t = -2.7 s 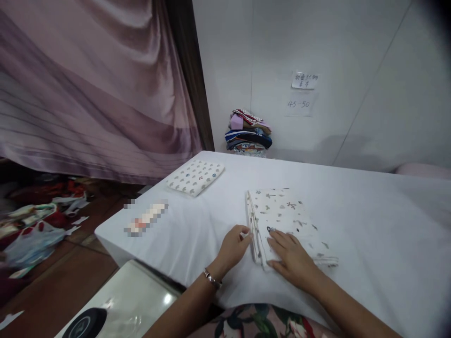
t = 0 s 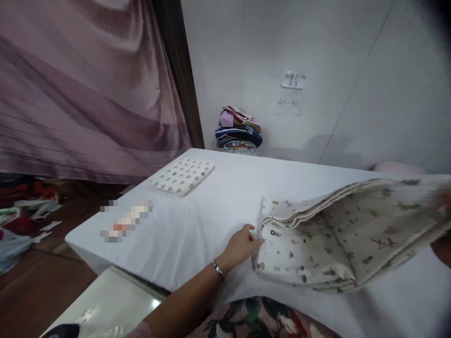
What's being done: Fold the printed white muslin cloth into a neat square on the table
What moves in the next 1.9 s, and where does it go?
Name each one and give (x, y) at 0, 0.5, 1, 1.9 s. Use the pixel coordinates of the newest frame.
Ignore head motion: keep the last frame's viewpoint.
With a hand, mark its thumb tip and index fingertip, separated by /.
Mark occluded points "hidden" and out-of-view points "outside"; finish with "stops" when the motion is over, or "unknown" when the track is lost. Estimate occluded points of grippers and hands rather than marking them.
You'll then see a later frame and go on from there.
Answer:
printed white muslin cloth: (345, 235) (365, 256) (320, 182) (275, 201)
left hand: (262, 240)/(255, 229) (258, 215)/(259, 216) (276, 101)/(282, 84) (297, 228)/(290, 224)

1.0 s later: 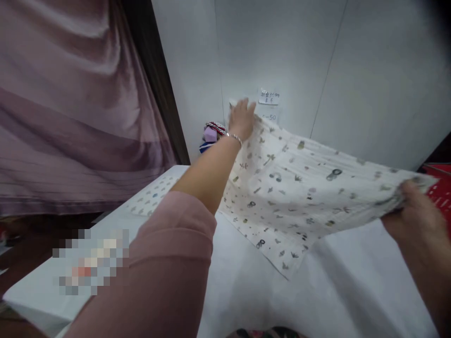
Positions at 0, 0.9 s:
printed white muslin cloth: (300, 192) (260, 215)
left hand: (251, 120)/(255, 105) (283, 244)/(278, 239)
right hand: (401, 184)/(386, 174) (286, 257)/(283, 233)

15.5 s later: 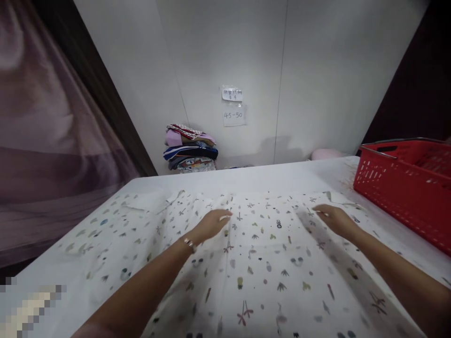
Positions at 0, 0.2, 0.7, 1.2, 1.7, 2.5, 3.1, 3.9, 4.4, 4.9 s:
printed white muslin cloth: (254, 263) (254, 257) (255, 248) (257, 244) (258, 248) (256, 244) (256, 243) (231, 274) (229, 287) (242, 291)
left hand: (230, 218)/(232, 216) (239, 203)/(241, 202) (239, 195)/(239, 196) (239, 189)/(239, 191) (240, 192)/(240, 195) (240, 193)/(239, 196) (239, 193)/(240, 193) (160, 231)/(160, 230) (240, 242)/(240, 225) (231, 264)/(236, 262)
right hand: (319, 213)/(313, 211) (292, 200)/(287, 197) (290, 196)/(290, 197) (287, 189)/(286, 188) (288, 192)/(286, 193) (286, 192)/(285, 191) (285, 192)/(285, 192) (264, 228)/(264, 229) (253, 235)/(254, 237) (286, 243)/(288, 243)

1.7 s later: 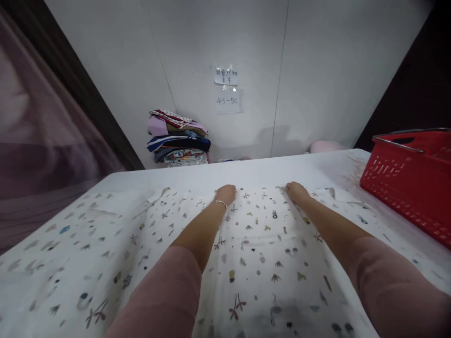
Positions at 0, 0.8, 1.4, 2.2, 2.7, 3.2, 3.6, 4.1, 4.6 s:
printed white muslin cloth: (255, 255) (252, 250) (252, 250) (222, 294) (218, 326) (235, 327) (176, 322) (176, 335) outside
left hand: (234, 191)/(235, 193) (235, 192)/(233, 195) (234, 191)/(234, 191) (132, 243)/(135, 241) (233, 260)/(233, 237) (221, 291)/(229, 283) (248, 296)/(245, 263) (269, 274)/(271, 285) (266, 272)/(267, 285)
right hand: (289, 189)/(286, 190) (286, 190)/(285, 188) (285, 189)/(285, 189) (262, 237)/(262, 238) (250, 250)/(251, 251) (291, 261)/(294, 260) (274, 273)/(273, 270) (280, 277)/(277, 266) (284, 284)/(283, 282)

